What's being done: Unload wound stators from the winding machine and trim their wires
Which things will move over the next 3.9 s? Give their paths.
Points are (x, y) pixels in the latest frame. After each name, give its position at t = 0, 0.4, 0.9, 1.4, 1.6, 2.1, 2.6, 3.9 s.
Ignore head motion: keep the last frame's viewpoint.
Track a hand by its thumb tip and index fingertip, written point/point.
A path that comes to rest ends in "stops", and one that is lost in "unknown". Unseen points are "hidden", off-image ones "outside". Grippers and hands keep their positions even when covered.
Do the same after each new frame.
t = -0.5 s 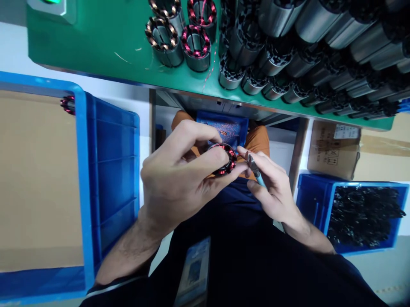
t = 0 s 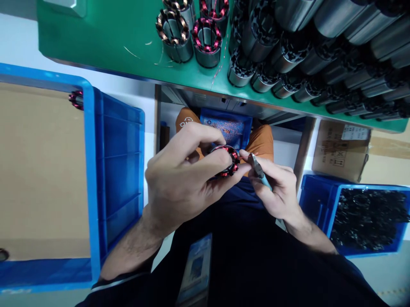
red-wound stator: (225, 161) (228, 137) (243, 137) (210, 124) (50, 108) (56, 97) stops
copper-wound stator: (174, 35) (174, 35) (174, 35) (174, 35) (174, 35) (174, 35) (174, 35) (228, 155)
blue-handled wire cutters: (259, 171) (253, 157) (258, 155) (246, 141) (247, 145) (242, 149) (237, 150) (261, 163)
left hand: (250, 169)/(232, 168) (234, 137)/(233, 143) (263, 136)/(248, 141) (218, 119)/(211, 131) (91, 123)/(65, 118) (78, 110)/(43, 98) (176, 57)/(160, 26) (250, 160)/(237, 159)
right hand: (253, 178)/(234, 154) (245, 161)/(242, 132) (250, 155)/(248, 128) (244, 155)/(239, 127) (245, 155)/(239, 131) (242, 160)/(235, 137) (235, 161)/(228, 137) (253, 173)/(238, 141)

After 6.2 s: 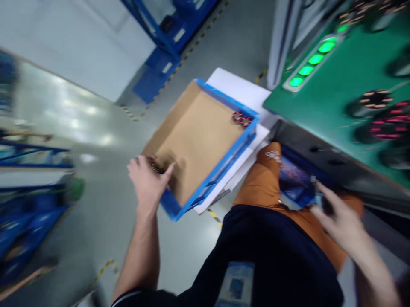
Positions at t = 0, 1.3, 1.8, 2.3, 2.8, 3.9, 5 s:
copper-wound stator: (370, 103) (353, 203) (347, 209) (370, 202) (372, 204) (227, 112) (168, 175)
blue-handled wire cutters: (318, 194) (383, 239) (381, 243) (367, 227) (382, 231) (337, 207) (320, 206)
left hand: (175, 162)/(157, 159) (391, 235)/(384, 221) (386, 234)/(373, 225) outside/(368, 206) outside/(372, 209) (227, 120)/(228, 106) (170, 177)/(167, 176)
right hand: (312, 205)/(314, 184) (364, 244)/(368, 203) (359, 242)/(360, 207) (354, 225)/(363, 199) (357, 224)/(374, 199) (325, 214)/(327, 195) (306, 210)/(308, 193)

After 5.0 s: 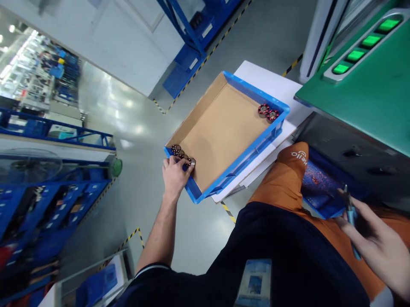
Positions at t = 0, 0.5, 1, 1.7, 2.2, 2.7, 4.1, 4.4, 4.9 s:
red-wound stator: outside outside outside outside outside outside outside (297, 132) (254, 105)
blue-handled wire cutters: (350, 213) (341, 210) (387, 247) outside outside outside outside (396, 222) (379, 219)
left hand: (191, 165)/(189, 164) (232, 155)/(221, 145) outside outside outside outside outside (312, 139)/(289, 136) (256, 112)/(253, 105)
right hand: (333, 215)/(336, 199) (332, 217)/(330, 198) (366, 245)/(368, 229) outside outside (405, 244)/outside (406, 235)/outside (381, 228)/(387, 201) (367, 225)/(372, 200)

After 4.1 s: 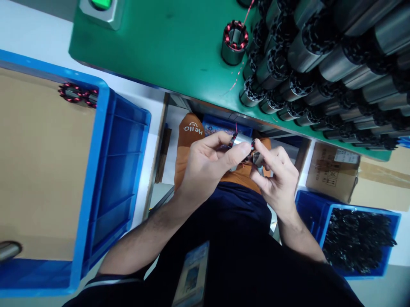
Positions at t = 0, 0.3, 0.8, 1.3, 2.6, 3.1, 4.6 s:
red-wound stator: (242, 148) (98, 119) (45, 86) (51, 85) stops
red-wound stator: (234, 43) (234, 43) (234, 43) (234, 43) (244, 171) (236, 160) (160, 131)
blue-handled wire cutters: (258, 159) (248, 156) (242, 160) (236, 158) (270, 180) (265, 168) (248, 148)
left hand: (260, 142)/(240, 151) (112, 125)/(103, 128) (66, 99)/(41, 87) (196, 45)/(204, 6) (269, 184)/(256, 183) (261, 182)/(248, 170) (155, 119)/(159, 129)
right hand: (249, 167)/(249, 142) (245, 165)/(240, 144) (238, 169)/(235, 147) (231, 168)/(228, 147) (259, 190)/(254, 159) (257, 175)/(246, 155) (238, 160)/(238, 137)

